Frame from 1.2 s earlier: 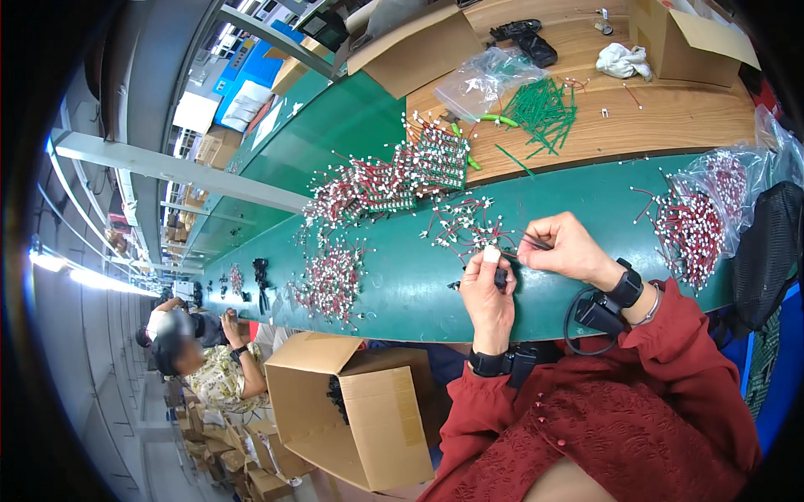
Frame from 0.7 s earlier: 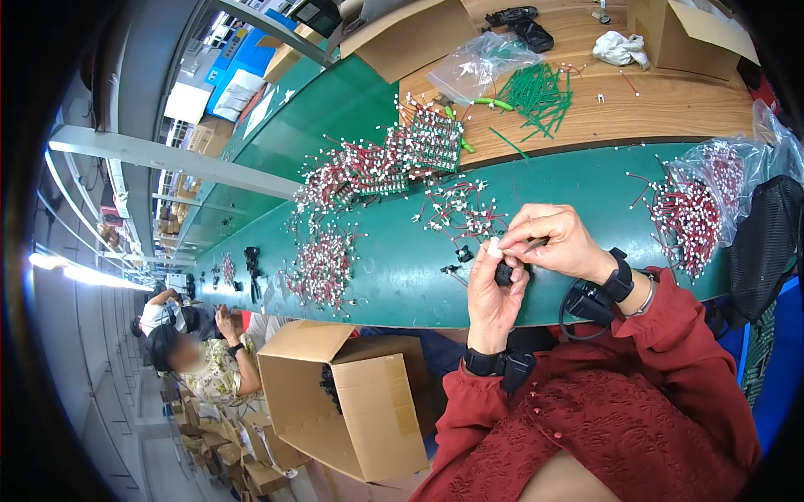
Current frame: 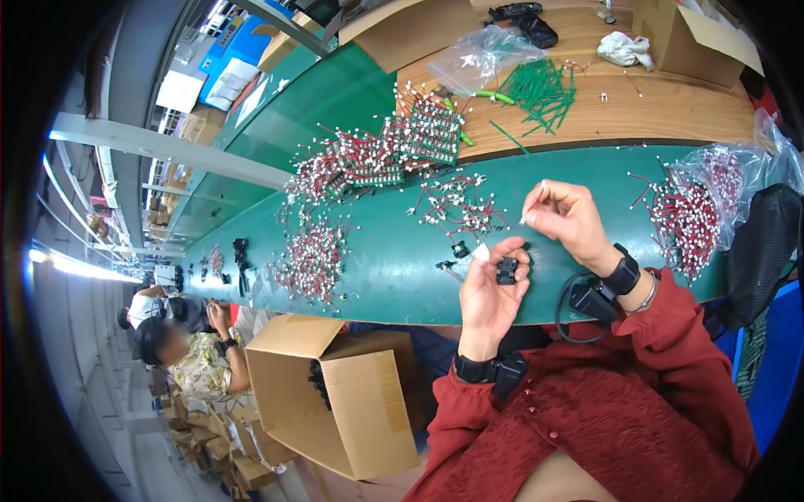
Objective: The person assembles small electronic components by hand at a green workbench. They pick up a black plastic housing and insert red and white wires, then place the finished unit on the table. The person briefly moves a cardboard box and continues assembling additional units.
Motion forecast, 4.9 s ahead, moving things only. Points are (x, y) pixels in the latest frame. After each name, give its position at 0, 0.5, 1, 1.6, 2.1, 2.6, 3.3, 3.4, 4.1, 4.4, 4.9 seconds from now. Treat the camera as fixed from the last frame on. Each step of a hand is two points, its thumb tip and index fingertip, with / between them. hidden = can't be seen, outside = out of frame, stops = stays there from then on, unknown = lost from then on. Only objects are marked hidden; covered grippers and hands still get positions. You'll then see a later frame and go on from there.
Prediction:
red wire with white connector: (535, 203) (527, 230) (522, 242) (520, 244) (520, 244) (530, 222) (533, 215) (534, 216) (514, 247) stops
left hand: (485, 250)/(514, 244) (498, 274)/(494, 244) (512, 269)/(492, 243) (511, 274)/(486, 249) (513, 273)/(484, 252) (510, 265)/(493, 245) (498, 268)/(484, 247) (498, 268)/(484, 247) (506, 265)/(493, 246) (508, 265)/(495, 244) (512, 267)/(499, 246)
right hand: (528, 213)/(529, 214) (526, 230)/(523, 225) (521, 247)/(518, 243) (519, 251)/(514, 244) (519, 249)/(515, 244) (530, 228)/(530, 224) (525, 234)/(531, 215) (525, 234)/(530, 215) (528, 255)/(514, 236) stops

